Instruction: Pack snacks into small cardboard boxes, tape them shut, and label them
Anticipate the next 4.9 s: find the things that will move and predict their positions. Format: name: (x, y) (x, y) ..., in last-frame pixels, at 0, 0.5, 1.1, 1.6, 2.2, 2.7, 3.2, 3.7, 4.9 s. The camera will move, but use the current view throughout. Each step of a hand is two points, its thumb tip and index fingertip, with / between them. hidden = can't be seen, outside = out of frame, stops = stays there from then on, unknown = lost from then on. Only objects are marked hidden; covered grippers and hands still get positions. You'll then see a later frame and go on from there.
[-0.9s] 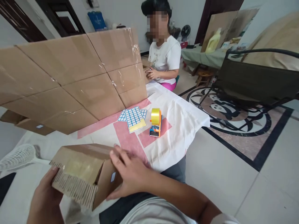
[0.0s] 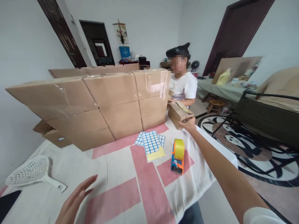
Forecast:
small cardboard box with yellowish tape: (161, 125) (179, 113) stops
small cardboard box with clear tape: (54, 135) (54, 135) (51, 130) (42, 131) outside outside (125, 164) (124, 167) hidden
yellow snack box: hidden hidden (74, 129) (61, 133) (38, 141) (47, 194) (101, 201) (102, 205) (151, 154)
white plastic slotted scoop: (35, 172) (35, 172) (35, 172) (35, 172) (35, 172) (35, 172) (35, 172) (21, 174) (31, 162)
small white label sticker: (172, 140) (182, 119) stops
left hand: (86, 188)/(94, 178) (8, 174)/(13, 169) (59, 133)/(59, 131) (52, 139)/(50, 138) outside outside (90, 178)/(89, 182) (59, 173)/(44, 176) unknown

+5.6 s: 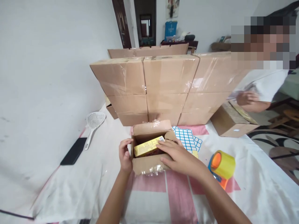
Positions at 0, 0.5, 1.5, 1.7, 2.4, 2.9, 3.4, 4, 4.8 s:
small cardboard box with clear tape: (152, 151) (153, 147) (156, 145) (156, 145) (155, 146) (156, 144) (152, 148) stops
orange and blue tape dispenser with yellow roll: (221, 168) (221, 168) (217, 171) (214, 170) (209, 172) (209, 169) (209, 169) (209, 173) (212, 175)
left hand: (127, 152)/(131, 145) (138, 154)/(133, 142) (157, 160)/(159, 143) (158, 159)/(158, 142) (158, 154)/(160, 143) (159, 155)/(160, 143) (181, 183)/(185, 181) (216, 187)/(217, 189) (215, 214)/outside
right hand: (164, 155)/(157, 145) (180, 147)/(175, 137) (226, 168)/(225, 166) (215, 168)/(212, 162) (216, 173)/(213, 163) (215, 171)/(213, 162) (220, 171)/(213, 163) (229, 172)/(215, 172) (237, 176)/(219, 174)

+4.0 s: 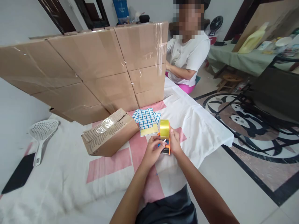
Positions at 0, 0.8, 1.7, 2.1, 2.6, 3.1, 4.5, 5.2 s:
orange and blue tape dispenser with yellow roll: (164, 136) (166, 137) (156, 149) (144, 164) (152, 150) (148, 159) (148, 174) (163, 160)
piece of clear tape: hidden hidden hidden hidden (142, 190) (136, 201) (139, 221) (122, 186)
left hand: (164, 142)/(166, 144) (161, 161)/(162, 169) (138, 168)/(133, 149) (141, 164)/(140, 131) (144, 189)/(144, 194) (140, 191)/(139, 200) (137, 203)/(141, 211) (121, 180)/(125, 182)
right hand: (170, 128)/(164, 132) (175, 128)/(167, 133) (170, 140)/(160, 138) (149, 161)/(140, 152) (154, 149)/(150, 144) (151, 162)/(145, 153) (160, 160)/(148, 162) (175, 151)/(166, 145)

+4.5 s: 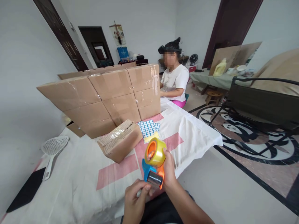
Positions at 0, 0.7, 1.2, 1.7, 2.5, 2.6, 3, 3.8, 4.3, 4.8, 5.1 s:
small cardboard box with clear tape: (120, 141) (120, 141) (120, 141) (120, 141) (117, 140) (118, 139) (118, 136) (112, 140) stops
orange and blue tape dispenser with yellow roll: (155, 162) (165, 151) (163, 132) (160, 133) stops
blue-bordered label sheet: (149, 131) (149, 131) (149, 131) (149, 131) (149, 131) (149, 131) (149, 131) (148, 129) (138, 123) (152, 126) (150, 133)
piece of clear tape: (151, 189) (134, 178) (129, 164) (131, 165) (122, 128) (123, 128) (124, 127) hidden hidden hidden hidden
left hand: (148, 183)/(151, 193) (133, 173)/(135, 178) (133, 165)/(131, 160) (132, 169)/(131, 162) (133, 138)/(132, 129) (134, 138)/(135, 132) (134, 139)/(135, 136) (126, 147)/(127, 146) (134, 150)/(136, 149) (152, 145)/(140, 130) (151, 152)/(139, 135)
right hand: (162, 147)/(154, 150) (172, 139)/(166, 139) (163, 130)/(163, 128) (132, 164)/(130, 165) (127, 126)/(127, 126) (127, 127)/(129, 127) (132, 115)/(135, 112) (150, 123)/(148, 119) (146, 121)/(148, 120) (150, 137)/(150, 131) (148, 142)/(148, 135)

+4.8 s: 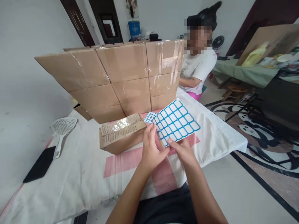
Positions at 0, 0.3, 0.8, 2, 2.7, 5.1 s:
small cardboard box with clear tape: (122, 134) (122, 134) (122, 134) (122, 134) (122, 134) (184, 89)
blue-bordered label sheet: (176, 123) (172, 130) (169, 131) (168, 112) (167, 115) (167, 115)
small white label sticker: hidden hidden (153, 155) (137, 146) (151, 144) (186, 92)
left hand: (168, 143)/(155, 124) (166, 151)/(155, 131) (154, 152)/(154, 141) (132, 147)/(134, 146) (142, 148)/(137, 141) (138, 136)/(140, 137)
right hand: (168, 135)/(168, 127) (165, 141)/(164, 131) (156, 148)/(155, 144) (158, 110)/(156, 112) (149, 141)/(148, 143) (180, 102)/(190, 94)

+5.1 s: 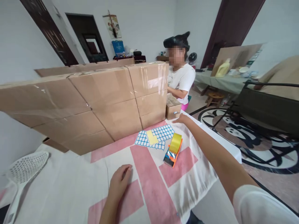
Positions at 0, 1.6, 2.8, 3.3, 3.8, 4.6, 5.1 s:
small cardboard box with yellow-taped flap: (55, 144) (28, 147) outside (44, 182) (128, 190) (127, 199) outside
colorful snack bag: hidden hidden outside (102, 203) (108, 189) (119, 164) (115, 210)
left hand: (130, 170)/(132, 168) (5, 164)/(15, 162) outside unknown
right hand: (171, 120)/(178, 111) (50, 148)/(63, 133) outside/(3, 149) (111, 206)/(115, 198) unknown

